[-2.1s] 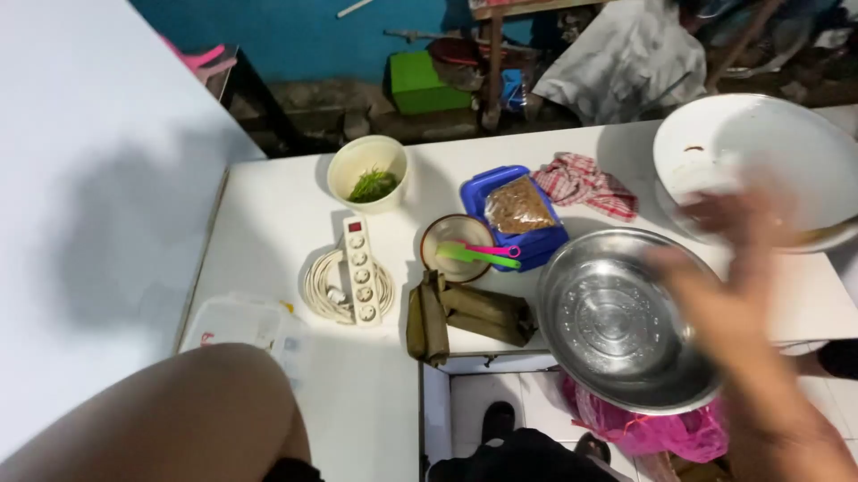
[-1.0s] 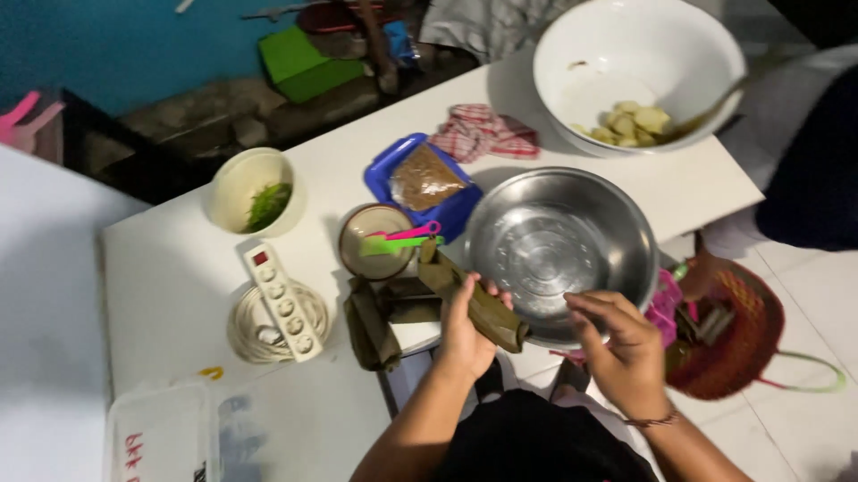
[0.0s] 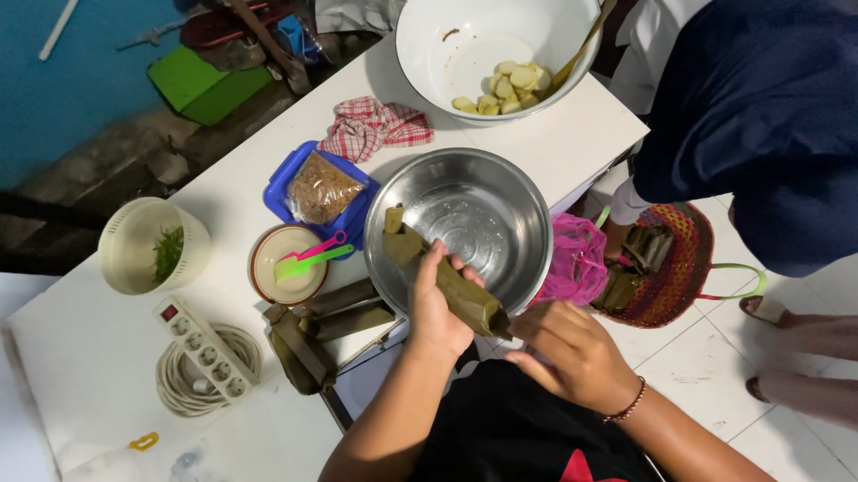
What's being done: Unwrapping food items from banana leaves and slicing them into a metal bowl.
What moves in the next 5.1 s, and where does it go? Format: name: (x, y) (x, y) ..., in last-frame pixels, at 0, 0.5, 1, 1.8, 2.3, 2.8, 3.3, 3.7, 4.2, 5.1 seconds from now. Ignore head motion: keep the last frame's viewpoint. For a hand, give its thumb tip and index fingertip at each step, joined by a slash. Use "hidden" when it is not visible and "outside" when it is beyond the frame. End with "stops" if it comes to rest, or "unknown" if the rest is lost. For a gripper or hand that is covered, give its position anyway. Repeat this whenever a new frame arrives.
banana-leaf-wrapped rice cake: (453, 280) (422, 292) (470, 280) (517, 305) (498, 263) (456, 227) (442, 244) (424, 219) (408, 229) (400, 243)
left hand: (440, 242)/(442, 255) (444, 263)/(431, 267) (472, 249)/(454, 251) (530, 269)/(525, 253) (489, 226)/(476, 220) (451, 213)/(471, 218) (396, 230)/(422, 237) (326, 218)/(371, 182) (412, 252)/(430, 225) (360, 253)/(373, 217)
right hand: (505, 354)/(510, 330) (522, 334)/(510, 332) (579, 268)/(569, 260) (519, 256)/(512, 257) (506, 222)/(519, 227) (477, 229)/(482, 229) (450, 256)/(460, 247) (450, 266)/(462, 222) (459, 261)/(457, 243) (485, 275)/(481, 260)

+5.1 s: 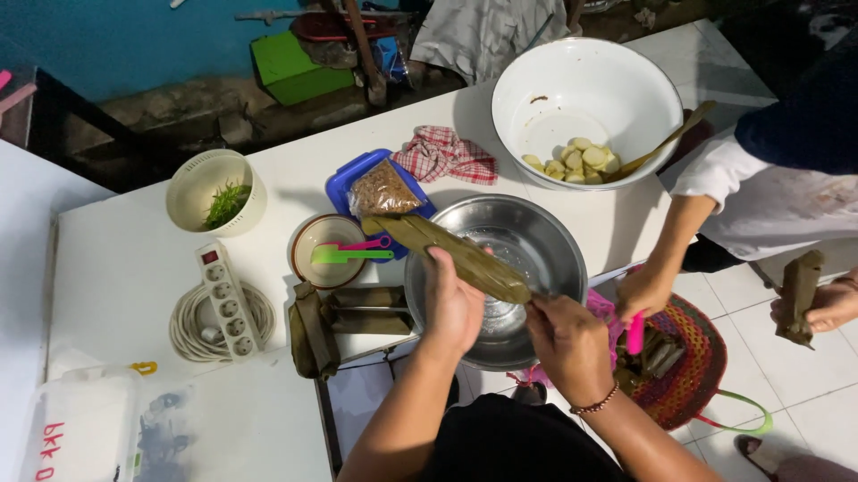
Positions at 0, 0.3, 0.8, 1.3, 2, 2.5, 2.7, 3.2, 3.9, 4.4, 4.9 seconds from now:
banana-leaf-wrapped rice cake: (459, 257) (453, 253) (454, 255) (454, 251) (454, 249) (485, 273) (489, 270) (499, 296) (501, 289) (546, 293) (540, 298)
wide banana leaf piece: hidden hidden hidden hidden hidden (454, 293) (515, 319) (787, 159) (600, 334) hidden hidden
left hand: (431, 252)/(446, 226) (435, 247)/(448, 226) (421, 270)/(470, 239) (453, 254)/(464, 238) (424, 268)/(482, 241) (444, 254)/(479, 245) (456, 261)/(495, 258) (475, 259)/(521, 291) (484, 265)/(505, 273) (545, 278)/(555, 270) (530, 282)/(548, 291)
right hand: (531, 309)/(532, 295) (525, 317)/(530, 315) (503, 321)/(521, 318) (517, 313)/(504, 312) (508, 302)/(508, 300) (475, 358)/(475, 356) (527, 310)/(530, 316) (837, 190)/(853, 201) (588, 335)/(592, 334) (562, 256)/(567, 237) (577, 244)/(576, 240)

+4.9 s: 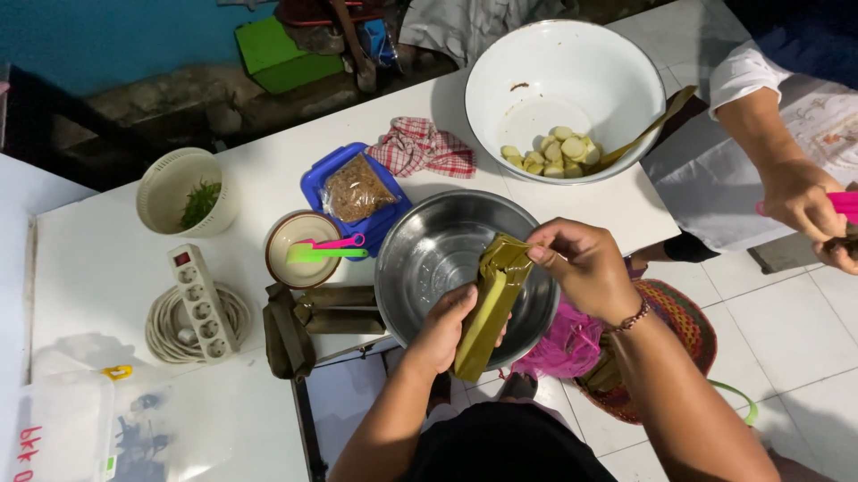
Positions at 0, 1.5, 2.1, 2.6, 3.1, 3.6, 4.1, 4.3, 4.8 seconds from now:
banana-leaf-wrapped rice cake: (491, 305) (460, 276) (421, 258) (423, 268) (450, 273) (432, 280) (411, 303) (431, 309) (455, 306)
thin banana leaf strip: hidden (519, 275) (650, 329) (632, 340) hidden hidden hidden hidden hidden
left hand: (480, 288)/(501, 297) (438, 256)/(451, 243) (394, 257)/(419, 240) (395, 261)/(418, 248) (427, 266)/(452, 256) (432, 256)/(447, 256) (419, 271)/(446, 285) (443, 281)/(459, 286) (435, 261)/(454, 284)
right hand: (527, 249)/(527, 245) (567, 261)/(561, 265) (730, 340)/(729, 341) (653, 346)/(649, 339) (570, 299)/(571, 286) (439, 229)/(425, 213) (416, 246)/(417, 250) (430, 259)/(433, 261) (445, 243)/(454, 244)

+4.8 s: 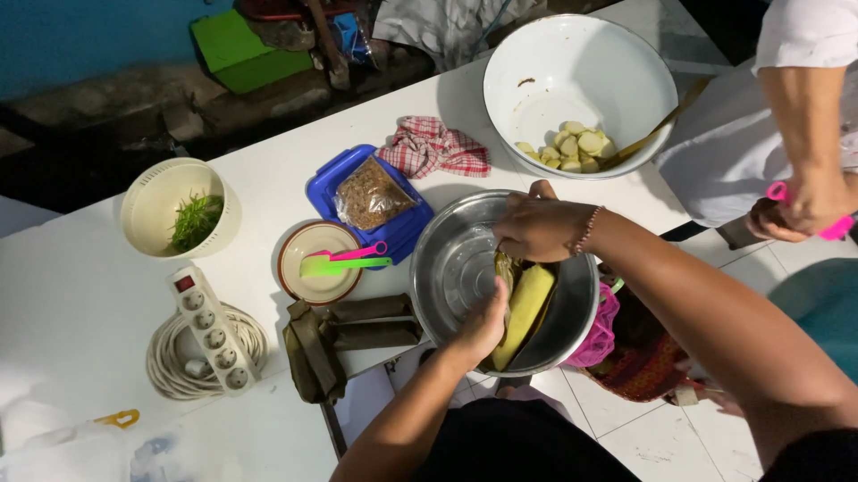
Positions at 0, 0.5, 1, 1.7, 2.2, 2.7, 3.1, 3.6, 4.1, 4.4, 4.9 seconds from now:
banana-leaf-wrapped rice cake: (523, 311) (493, 316) (469, 259) (466, 303) (393, 388) (343, 385) (293, 388) (269, 403) (330, 345) (358, 315) (361, 319)
stainless steel bowl: (504, 283) (504, 283) (504, 283) (504, 283) (486, 273) (453, 272) (415, 280) (404, 295) (417, 297) (406, 302) (406, 302)
pink plastic spatula: (354, 253) (354, 253) (333, 249) (615, 245) (577, 255) (537, 248) (498, 263) (487, 284) (513, 281) (434, 274) (409, 252)
left hand: (513, 268)/(514, 288) (478, 272)/(499, 280) (453, 276)/(465, 265) (443, 276)/(475, 284) (359, 382)/(396, 358) (316, 389)/(349, 362) (258, 387)/(294, 361) (234, 399)/(274, 371) (282, 334)/(333, 304) (317, 296)/(365, 283) (320, 298)/(353, 289)
right hand: (502, 246)/(508, 246) (378, 250)/(371, 237) (354, 243)/(361, 240) (598, 270)/(620, 271) (551, 305)/(556, 291) (518, 301)/(526, 289) (479, 315)/(488, 302) (459, 333)/(460, 331) (491, 311)/(505, 318) (452, 288)/(452, 291) (386, 311)/(411, 294)

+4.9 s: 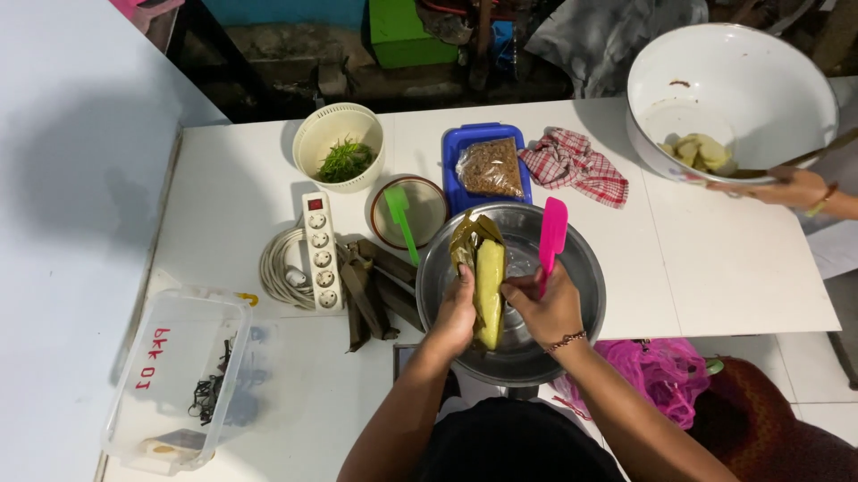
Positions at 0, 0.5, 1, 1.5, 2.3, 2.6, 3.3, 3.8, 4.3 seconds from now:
banana-leaf-wrapped rice cake: (487, 288) (481, 296) (489, 309) (484, 310) (482, 302) (487, 302) (488, 299) (492, 298) (485, 301)
pink plastic spatula: (551, 244) (570, 255) (519, 275) (511, 285) (514, 278) (506, 286) stops
left hand: (475, 252)/(486, 259) (464, 272)/(491, 276) (480, 270)/(477, 288) (475, 269)/(472, 284) (472, 262)/(463, 284) (476, 263)/(469, 283) (476, 263)/(470, 285) (482, 265)/(473, 284) (474, 263)/(468, 286)
right hand: (506, 290)/(536, 283) (521, 296)/(547, 288) (546, 297)/(545, 287) (545, 303)/(540, 295) (533, 293)/(534, 287) (542, 306)/(532, 292) (544, 302)/(537, 291) (545, 306)/(531, 291) (537, 304)/(529, 294)

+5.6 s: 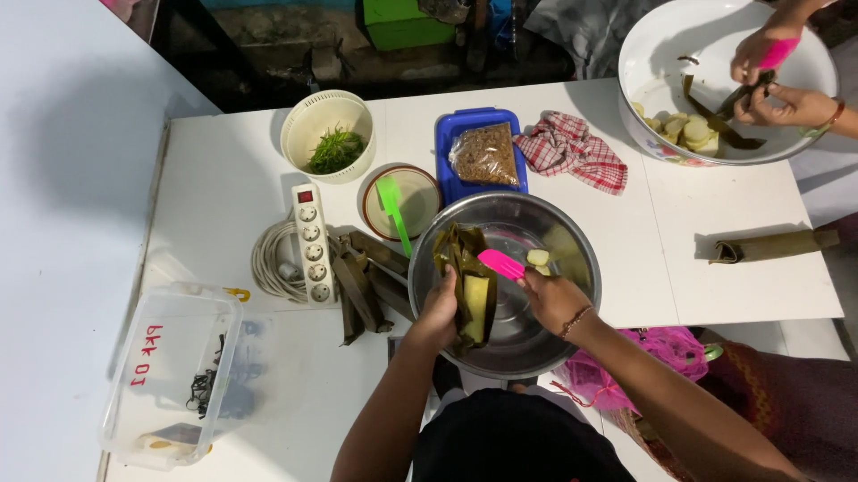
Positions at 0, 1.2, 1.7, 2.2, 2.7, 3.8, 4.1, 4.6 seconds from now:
pink plastic spatula: (507, 268) (544, 281) (505, 295) (506, 289) (510, 274) (513, 288) (506, 267) (508, 296)
left hand: (464, 251)/(458, 277) (461, 262)/(451, 278) (474, 264)/(462, 281) (478, 267)/(476, 288) (473, 262)/(467, 280) (464, 266)/(470, 283) (467, 260)/(462, 281) (468, 256)/(467, 275)
right hand: (524, 286)/(524, 285) (552, 300)/(559, 293) (540, 307)/(527, 295) (545, 302)/(527, 289) (528, 292)/(521, 289) (529, 300)/(518, 296) (519, 285)/(522, 293) (538, 305)/(525, 297)

